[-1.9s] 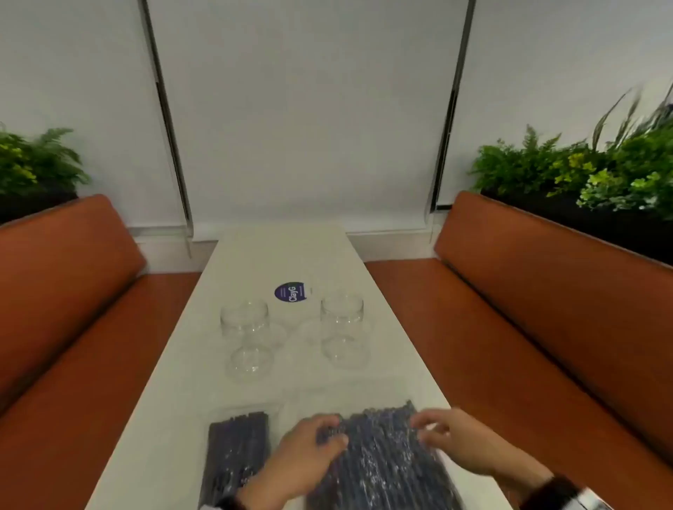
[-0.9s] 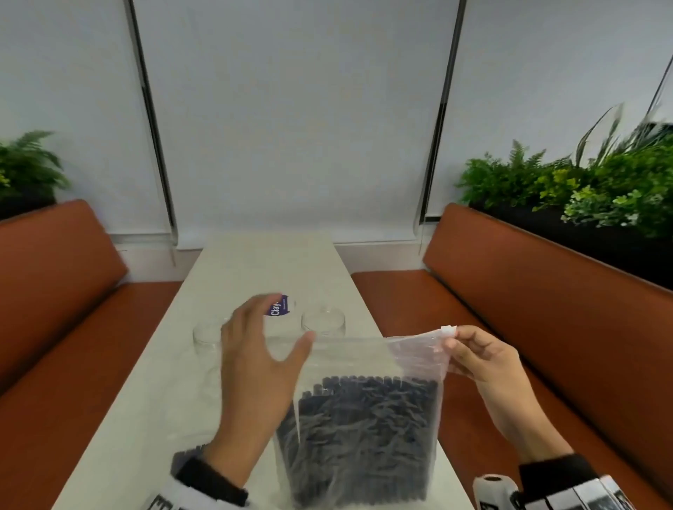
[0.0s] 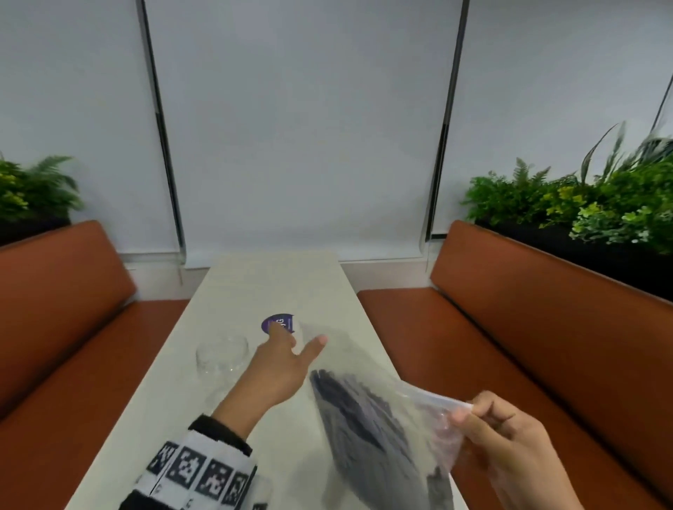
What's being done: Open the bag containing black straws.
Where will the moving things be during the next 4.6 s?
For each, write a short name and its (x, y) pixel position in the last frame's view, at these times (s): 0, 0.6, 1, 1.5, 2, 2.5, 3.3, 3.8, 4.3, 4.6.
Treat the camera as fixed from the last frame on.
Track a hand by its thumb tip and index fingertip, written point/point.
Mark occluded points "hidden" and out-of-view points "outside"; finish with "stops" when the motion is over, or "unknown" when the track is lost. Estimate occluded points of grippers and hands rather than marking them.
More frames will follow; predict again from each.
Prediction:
large clear zip bag: (379, 426) (372, 420) (357, 439) (357, 453) (354, 486) (368, 478) (344, 492) (374, 482) (357, 489) (376, 491)
bunch of thick black straws: (373, 442) (371, 428) (361, 455) (354, 480) (343, 489) (360, 481) (336, 478) (366, 453) (349, 455) (363, 447)
left hand: (321, 333)/(298, 343) (319, 352)/(319, 342) (330, 359)/(317, 369) (318, 405)/(324, 420) (320, 409)/(326, 415) (329, 394)/(355, 411) (308, 447)/(322, 436) (350, 453)/(362, 501) (308, 441)/(338, 452) (312, 433)/(345, 439)
right hand: (455, 453)/(469, 445) (374, 326)/(368, 340) (376, 358)/(377, 370) (397, 411)/(394, 396) (424, 437)/(407, 423) (386, 380)/(398, 410) (388, 442)/(379, 444) (403, 413)/(385, 433) (412, 445)/(398, 443) (410, 403)/(398, 422)

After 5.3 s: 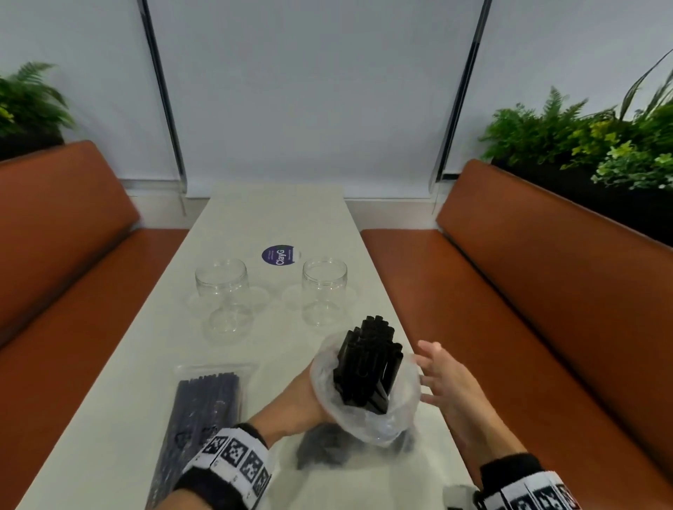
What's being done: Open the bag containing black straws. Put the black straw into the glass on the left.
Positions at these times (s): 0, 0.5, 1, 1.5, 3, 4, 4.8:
large clear zip bag: (363, 410) (360, 397) (355, 404) (362, 405) (297, 368) (204, 225) (225, 205)
bunch of thick black straws: (366, 376) (372, 366) (364, 368) (369, 372) (304, 419) (213, 248) (225, 214)
left hand: (360, 399)/(366, 373) (366, 402)/(354, 365) (356, 393)/(351, 398) (351, 442)/(340, 372) unknown
right hand: (429, 340)/(415, 341) (368, 407)/(384, 340) (365, 415)/(368, 335) (390, 435)/(392, 335) (316, 421)/(297, 361) (197, 231)/(200, 236) (220, 217)/(233, 190)

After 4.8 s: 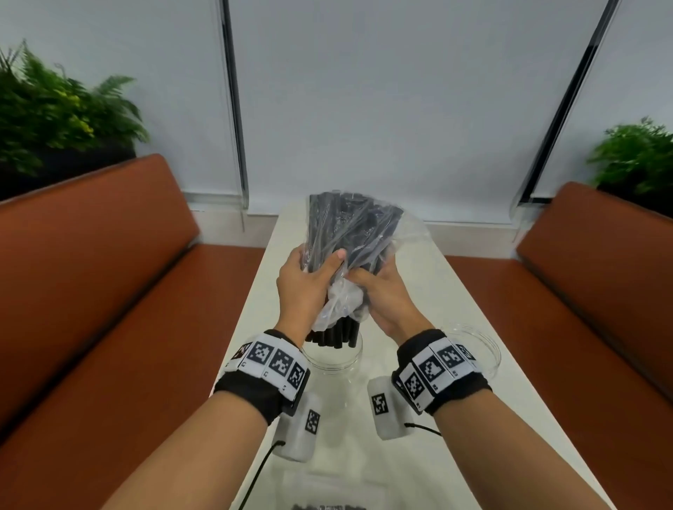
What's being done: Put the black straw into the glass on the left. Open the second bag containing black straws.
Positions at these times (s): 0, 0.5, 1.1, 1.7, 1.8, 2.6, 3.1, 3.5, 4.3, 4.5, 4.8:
large clear zip bag: (349, 258) (346, 279) (348, 291) (345, 319) (345, 320) (450, 240) outside outside hidden hidden hidden
bunch of thick black straws: (345, 268) (343, 289) (347, 297) (346, 354) (346, 355) outside stops
narrow clear plastic bag: (331, 494) (331, 494) (331, 494) (331, 494) (331, 494) (331, 494) (331, 494) outside outside outside outside
bunch of thin black straws: (328, 507) (328, 507) (328, 507) (328, 507) (328, 507) (328, 507) (328, 507) outside outside outside outside
left hand: (344, 249)/(326, 243) (340, 272)/(319, 261) (342, 289)/(320, 266) (343, 305)/(337, 286) (342, 306)/(336, 288) (398, 202)/(366, 229) outside/(317, 484) outside/(320, 497) outside outside outside
right hand: (342, 274)/(358, 236) (340, 294)/(355, 258) (345, 316)/(353, 270) (356, 285)/(360, 322) (357, 284)/(356, 319) (506, 178)/(504, 213) outside outside outside outside outside

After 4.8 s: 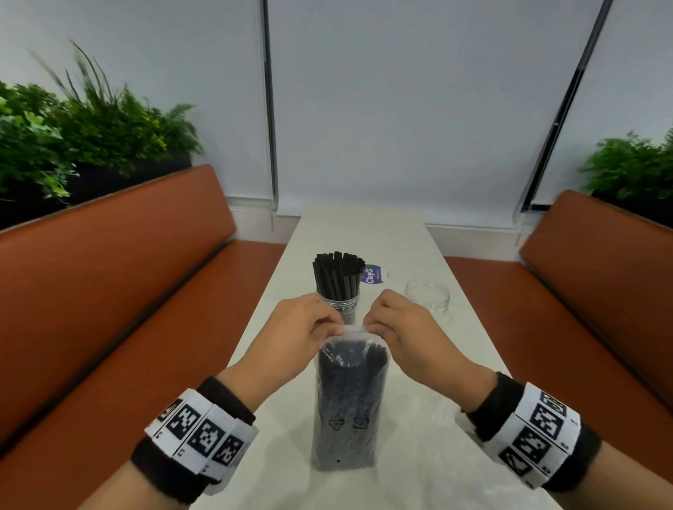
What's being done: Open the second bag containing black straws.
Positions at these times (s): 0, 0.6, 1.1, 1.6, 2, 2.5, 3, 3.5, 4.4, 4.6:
narrow clear plastic bag: (349, 400) (351, 388) (350, 380) (347, 374) (351, 370) (356, 364) (342, 356) (349, 373) (459, 284) (508, 288)
bunch of thin black straws: (349, 405) (350, 400) (350, 394) (348, 392) (350, 391) (355, 388) (340, 375) (348, 387) (477, 272) (523, 282)
left hand: (341, 324)/(346, 324) (345, 304)/(347, 305) (342, 292)/(346, 298) (344, 279)/(344, 286) (346, 277)/(349, 279) (308, 278)/(311, 289) (317, 258)/(328, 265) (364, 310)/(363, 292) (377, 292)/(382, 308) (407, 306)/(412, 312)
right hand: (369, 320)/(364, 329) (361, 302)/(360, 311) (363, 290)/(363, 303) (348, 310)/(353, 297) (365, 289)/(363, 301) (391, 278)/(400, 267) (380, 275)/(364, 279) (375, 275)/(366, 265) (501, 253)/(468, 250) (540, 255)/(522, 255)

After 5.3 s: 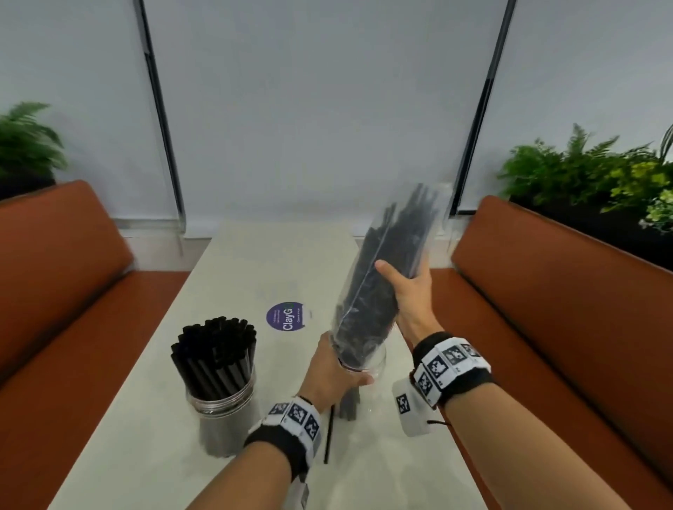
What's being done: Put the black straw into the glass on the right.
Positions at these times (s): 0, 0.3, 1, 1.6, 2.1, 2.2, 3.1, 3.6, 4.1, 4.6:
narrow clear plastic bag: (387, 276) (382, 283) (392, 280) (422, 240) (425, 200) (415, 204) (388, 241) (399, 152) (383, 210) (383, 266)
bunch of thin black straws: (384, 279) (379, 286) (388, 285) (412, 252) (417, 210) (408, 214) (384, 255) (394, 179) (379, 234) (379, 282)
left hand: (374, 379)/(353, 337) (378, 372)/(348, 328) (340, 376)/(344, 333) (382, 320)/(363, 282) (395, 262)/(373, 253) (389, 270)/(367, 261) (374, 295)/(357, 296) (385, 218)/(364, 226) (373, 273)/(348, 265) (376, 333)/(356, 305)
right hand: (375, 264)/(399, 238) (373, 269)/(390, 251) (373, 281)/(388, 264) (397, 239)/(409, 233) (403, 202)/(417, 189) (394, 209)/(407, 196) (361, 272)/(363, 258) (374, 185)/(375, 174) (361, 248)/(365, 231) (359, 291)/(365, 273)

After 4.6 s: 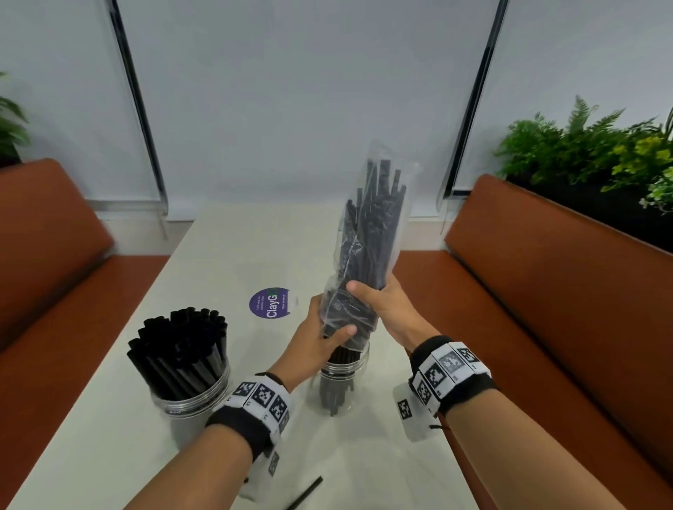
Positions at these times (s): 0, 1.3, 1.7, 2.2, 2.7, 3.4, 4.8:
narrow clear plastic bag: (368, 250) (351, 273) (341, 287) (352, 236) (345, 253) (347, 270) (348, 293)
bunch of thin black straws: (364, 268) (344, 309) (337, 323) (336, 354) (336, 360) stops
left hand: (359, 324)/(339, 293) (353, 363)/(324, 304) (354, 360)/(322, 304) (352, 356)/(322, 303) (353, 343)/(327, 302) (350, 328)/(327, 292) (335, 305)/(339, 279)
right hand: (340, 279)/(348, 258) (360, 187)/(350, 181) (339, 232)/(331, 203) (370, 144)/(359, 141) (337, 183)/(342, 153) (347, 208)/(338, 215) (345, 253)/(335, 239)

